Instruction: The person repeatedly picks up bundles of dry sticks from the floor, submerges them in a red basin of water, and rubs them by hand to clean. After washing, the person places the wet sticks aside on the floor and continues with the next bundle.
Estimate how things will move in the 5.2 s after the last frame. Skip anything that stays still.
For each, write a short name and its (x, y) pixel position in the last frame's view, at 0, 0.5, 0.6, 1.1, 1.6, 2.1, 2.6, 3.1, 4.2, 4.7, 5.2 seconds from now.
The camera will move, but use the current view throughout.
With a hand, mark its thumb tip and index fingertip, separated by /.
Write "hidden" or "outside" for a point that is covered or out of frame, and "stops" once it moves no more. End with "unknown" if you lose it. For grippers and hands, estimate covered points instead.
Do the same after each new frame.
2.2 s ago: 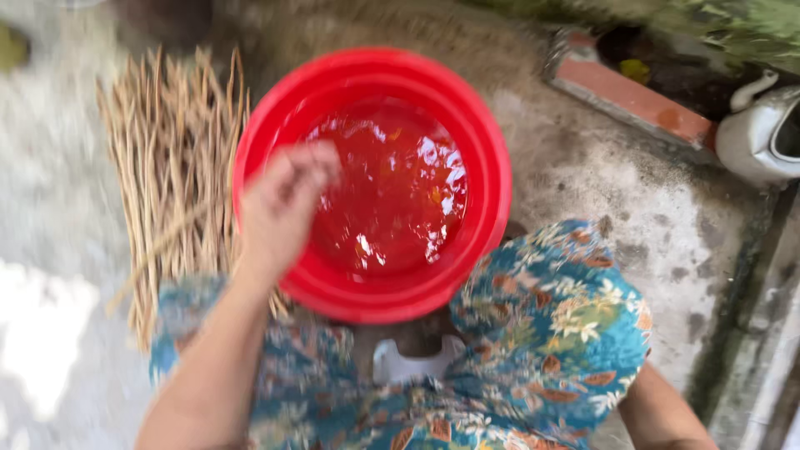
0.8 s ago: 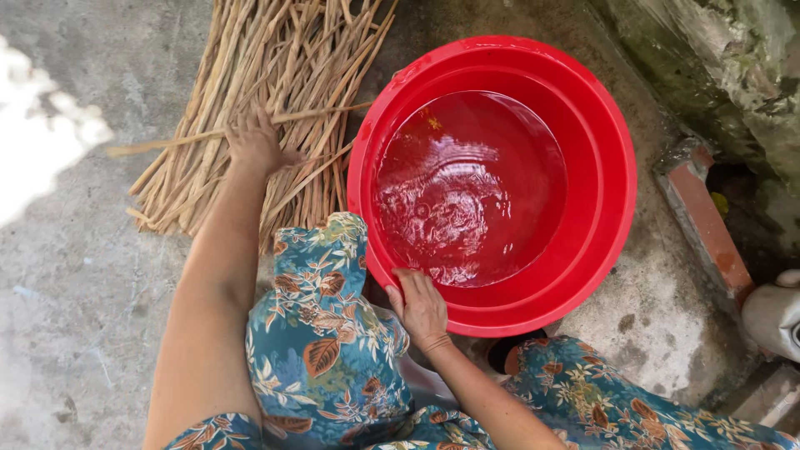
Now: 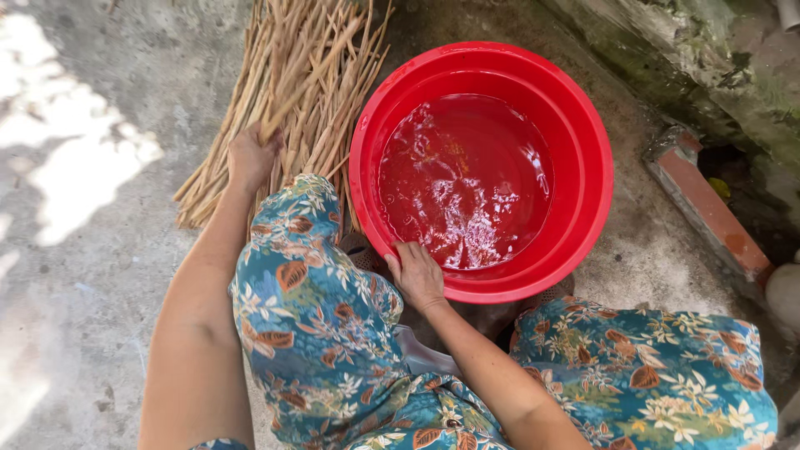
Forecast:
bundle of tan dried stalks: (298, 72) (440, 77) (475, 117) (456, 142) (437, 151) (437, 147) (453, 145) (477, 166) (475, 156) (495, 183) (488, 170)
left hand: (281, 135)/(275, 132) outside/(441, 2) (500, 45)/(492, 46) (425, 153)/(392, 152) (444, 194)/(441, 208) (417, 182)/(447, 172) (451, 163)/(470, 167) (454, 177)/(440, 188) (465, 211)/(458, 209) (453, 190)/(448, 206) (477, 177)/(485, 196)
right hand: (387, 256)/(397, 243) (434, 228)/(433, 221) (457, 223)/(456, 217) (539, 203)/(541, 202) (448, 217)/(447, 219) (438, 181)/(436, 181) (447, 164)/(458, 158) (493, 207)/(486, 207) (511, 192)/(508, 198) (478, 190)/(476, 194) (494, 170)/(479, 176)

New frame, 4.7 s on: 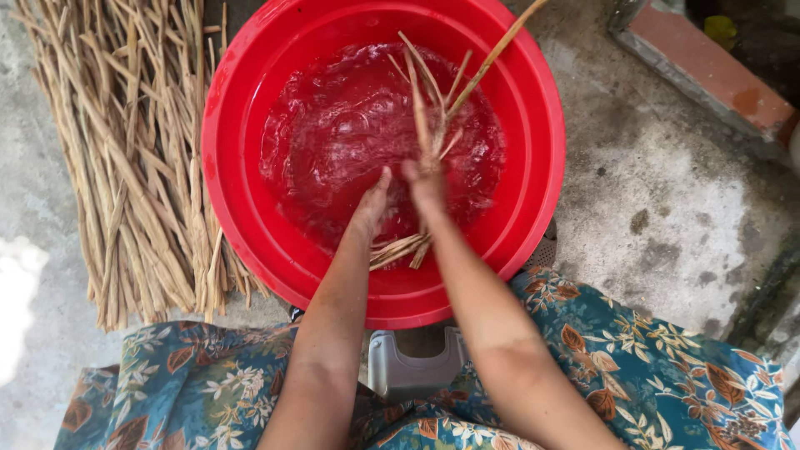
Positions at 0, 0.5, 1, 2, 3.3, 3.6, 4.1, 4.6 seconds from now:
bundle of tan dried stalks: (429, 144) (409, 143) (408, 163) (415, 190) (396, 158) (367, 150) (381, 132) (352, 139)
left hand: (384, 170)/(391, 181) (399, 159)/(421, 167) (418, 174)/(416, 164) (415, 162)/(430, 161) (399, 157)/(420, 163) (366, 142)/(392, 146) (376, 169)/(352, 174) (360, 164)/(379, 153)
right hand: (412, 161)/(414, 162) (415, 141)/(404, 149) (432, 158)/(430, 156) (435, 140)/(440, 126) (415, 147)/(418, 142) (380, 164)/(381, 161) (403, 167)/(406, 163) (358, 179)/(373, 154)

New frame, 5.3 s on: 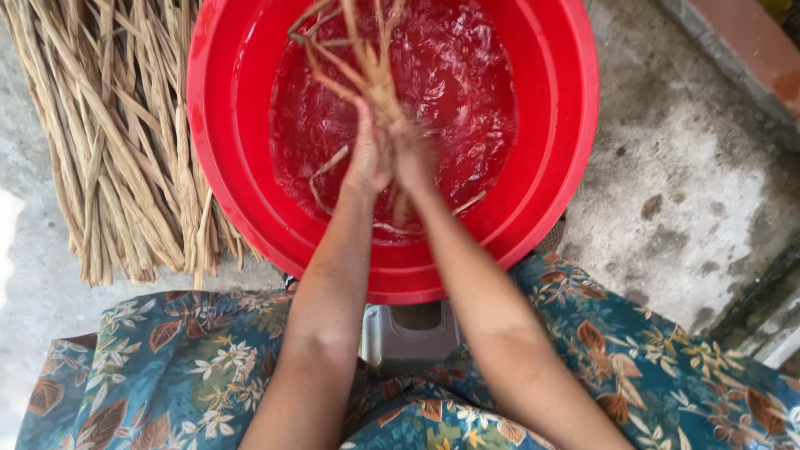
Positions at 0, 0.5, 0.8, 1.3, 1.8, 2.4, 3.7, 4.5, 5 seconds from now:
bundle of tan dried stalks: (378, 90) (364, 99) (394, 94) (354, 94) (371, 97) (357, 75) (381, 151) (400, 196) (387, 127)
left hand: (344, 98)/(374, 95) (366, 147)/(389, 127) (426, 146)/(421, 147) (347, 183)/(340, 180) (382, 139)/(392, 142) (345, 173)/(338, 162) (284, 301)/(274, 253) (323, 299)/(318, 272) (309, 199)/(301, 184)
right hand: (395, 129)/(384, 130) (366, 152)/(376, 133) (414, 136)/(414, 132) (384, 216)/(388, 217) (478, 54)/(474, 49) (418, 146)/(428, 140) (528, 78)/(488, 79) (454, 114)/(449, 96) (408, 131)/(372, 138)

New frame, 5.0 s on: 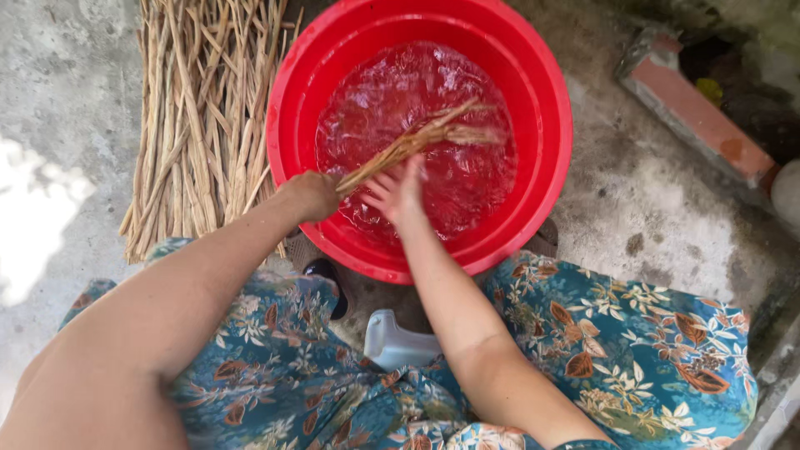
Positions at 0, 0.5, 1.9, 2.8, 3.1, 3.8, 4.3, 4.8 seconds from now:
bundle of tan dried stalks: (406, 145) (409, 195) (379, 139) (402, 121) (418, 187) (408, 94) (401, 109) (435, 172)
left hand: (341, 191)/(335, 183) (362, 219)/(343, 214) (409, 238)/(407, 233) (345, 189)/(339, 183) (383, 246)/(370, 236) (344, 174)/(339, 158) (356, 188)/(342, 191) (401, 235)/(402, 224)
right hand: (421, 158)/(392, 168) (463, 154)/(455, 154) (383, 205)/(388, 203) (362, 146)/(356, 144) (444, 136)/(437, 136) (355, 191)/(370, 173) (436, 175)/(442, 176) (431, 175)/(422, 176)

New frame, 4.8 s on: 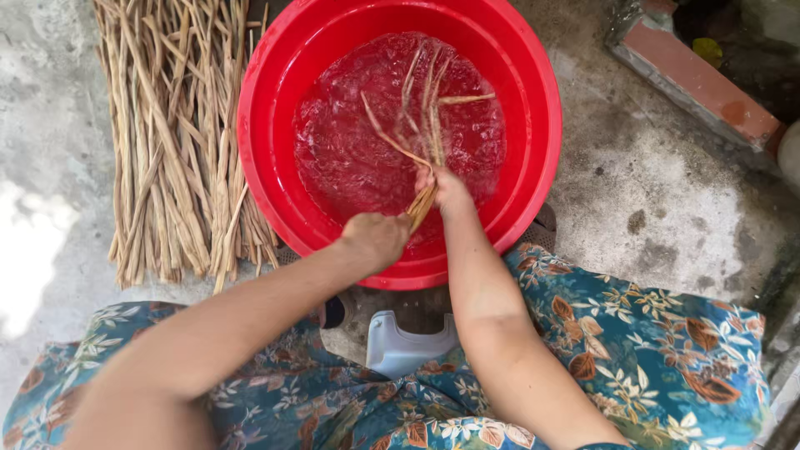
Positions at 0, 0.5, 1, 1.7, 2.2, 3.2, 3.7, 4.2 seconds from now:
bundle of tan dried stalks: (431, 162) (384, 138) (429, 199) (403, 105) (370, 120) (550, 189) (647, 226) (625, 201)
left hand: (398, 237)/(399, 224) (314, 186)/(304, 182) (379, 275)/(361, 256) (369, 190)/(357, 181) (404, 226)/(402, 225) unknown
right hand: (429, 163)/(420, 165) (394, 132)/(368, 146) (476, 139)/(460, 135) (373, 184)/(383, 163) (382, 197)/(389, 200) unknown

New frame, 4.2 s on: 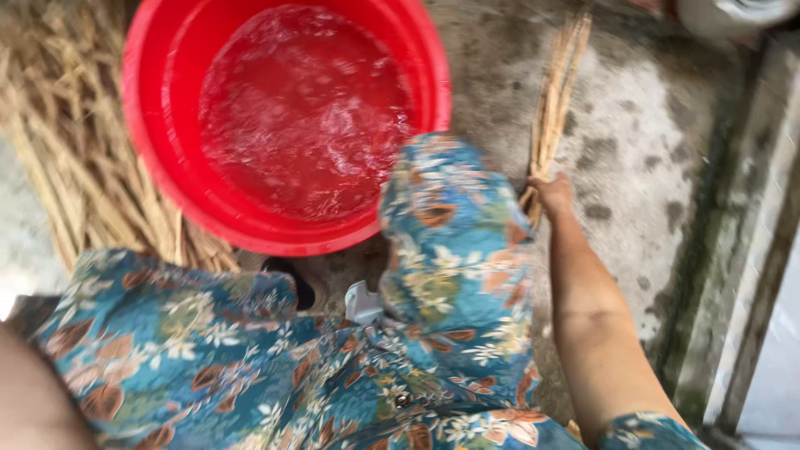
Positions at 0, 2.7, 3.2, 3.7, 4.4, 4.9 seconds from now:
bundle of tan dried stalks: (554, 110) (499, 102) stops
bundle of tan dried stalks: hidden outside (200, 76) (301, 114) (338, 143) (299, 131)
left hand: (21, 43)/(22, 28) (69, 66)/(69, 61) (230, 122)/(218, 106) (252, 139)/(247, 146) (357, 203)/(345, 212) (324, 153)/(344, 160)

